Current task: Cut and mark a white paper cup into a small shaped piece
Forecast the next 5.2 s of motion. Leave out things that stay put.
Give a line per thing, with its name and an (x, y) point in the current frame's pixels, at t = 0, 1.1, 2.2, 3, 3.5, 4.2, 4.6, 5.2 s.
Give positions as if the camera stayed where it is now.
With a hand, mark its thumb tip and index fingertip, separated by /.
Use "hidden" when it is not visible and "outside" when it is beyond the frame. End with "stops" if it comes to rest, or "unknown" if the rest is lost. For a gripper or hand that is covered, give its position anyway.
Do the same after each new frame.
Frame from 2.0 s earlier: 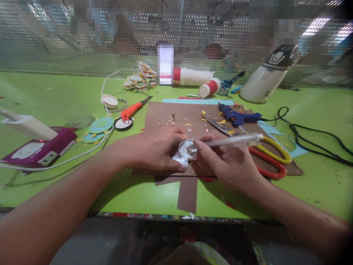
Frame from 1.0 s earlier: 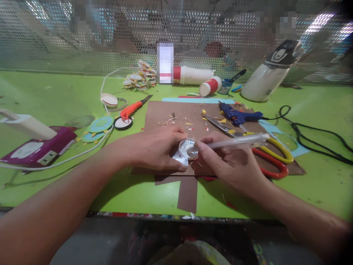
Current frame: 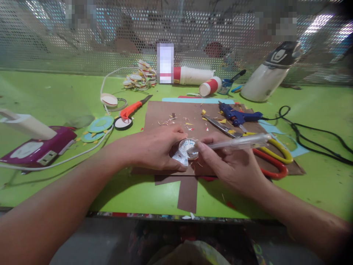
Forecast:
round white paper cup base with clock markings: (189, 149) (190, 149) (195, 151) (198, 152) stops
translucent white pen: (232, 142) (242, 144) (209, 150) (274, 123) (263, 122) (257, 133) (244, 136) (242, 137)
small clear plastic ruler: (181, 155) (177, 153) (172, 144) (191, 160) stops
left hand: (184, 168)/(189, 152) (187, 167)/(188, 142) (182, 156)/(185, 124) (203, 178)/(198, 146) (203, 177)/(200, 151) (201, 176)/(198, 152) stops
right hand: (196, 146)/(194, 155) (210, 135)/(205, 137) (185, 161)/(198, 141) (232, 120)/(229, 121) (226, 120)/(223, 140) (217, 134)/(217, 148) (214, 137)/(215, 153) (213, 137)/(215, 155)

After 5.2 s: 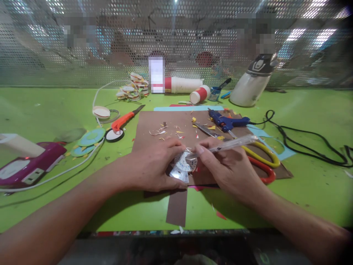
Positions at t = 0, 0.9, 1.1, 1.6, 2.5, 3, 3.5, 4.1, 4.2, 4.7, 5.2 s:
right hand: (197, 147)/(201, 164) (198, 148)/(198, 162) (197, 148)/(196, 158) (198, 148)/(195, 158) (197, 148)/(199, 162) stops

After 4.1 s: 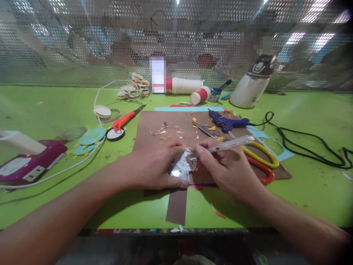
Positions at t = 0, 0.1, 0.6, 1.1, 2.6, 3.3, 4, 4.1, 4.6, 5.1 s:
round white paper cup base with clock markings: (186, 160) (186, 160) (187, 160) (186, 160) (188, 161) (186, 160) (181, 162) (182, 161) (175, 152) (189, 139)
translucent white pen: (223, 146) (223, 146) (223, 146) (223, 148) (225, 149) (220, 149) (206, 146) (207, 150) (207, 150) hidden
small clear plastic ruler: (180, 169) (180, 169) (180, 169) (180, 169) (180, 169) (161, 140) hidden hidden hidden hidden
left hand: (189, 186)/(186, 163) (189, 185)/(186, 163) (189, 186)/(185, 165) (188, 186)/(185, 163) (189, 186)/(188, 162) (168, 150)/(169, 116) (190, 175)/(205, 164) (191, 175)/(202, 162) (179, 164)/(185, 145) (200, 147)/(184, 134)
right hand: (198, 149)/(198, 163) (198, 149)/(198, 162) (198, 148)/(200, 163) (196, 149)/(199, 163) (198, 151)/(207, 171) (205, 143)/(198, 138) (211, 135)/(202, 126) (210, 134)/(202, 126) (200, 133)/(199, 128) (190, 135)/(187, 134)

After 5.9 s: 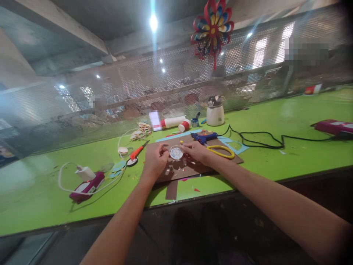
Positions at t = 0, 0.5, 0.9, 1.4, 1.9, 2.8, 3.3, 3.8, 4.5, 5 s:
round white paper cup base with clock markings: (176, 153) (176, 154) (175, 152) (176, 152) (175, 153) (174, 151) (174, 152) (174, 152) (174, 147) (169, 147)
left hand: (166, 152)/(169, 146) (172, 151)/(173, 151) (173, 149)/(171, 148) (172, 150)/(170, 148) (171, 150)/(169, 149) (171, 149)/(170, 150) (170, 149)/(170, 149) (170, 149)/(170, 149) (174, 148)/(176, 146) (174, 151)/(170, 143)

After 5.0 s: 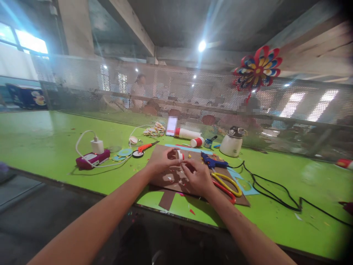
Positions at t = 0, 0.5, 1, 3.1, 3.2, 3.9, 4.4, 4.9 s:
round white paper cup base with clock markings: (180, 155) (179, 156) (173, 151) (169, 153) (170, 154) (176, 164) (173, 166) (174, 166)
left hand: (184, 162)/(182, 153) (179, 158)/(184, 155) (171, 143)/(180, 152) (174, 151)/(169, 147) unknown
right hand: (181, 165)/(180, 164) (187, 161)/(187, 160) (185, 165)/(186, 162) (183, 169)/(186, 166) (187, 166)/(190, 162) (189, 164)/(190, 159) stops

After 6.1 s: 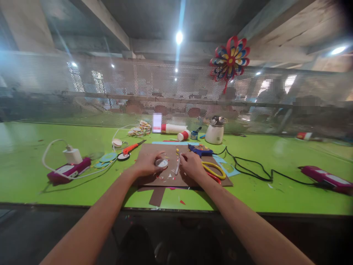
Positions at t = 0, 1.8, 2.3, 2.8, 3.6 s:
round white paper cup base with clock markings: (162, 163) (163, 149) (163, 150) (163, 162) (151, 149)
left hand: (165, 168)/(166, 153) (166, 157)/(166, 144) (166, 155)/(167, 146) (167, 167)/(168, 157) (152, 152)/(155, 140)

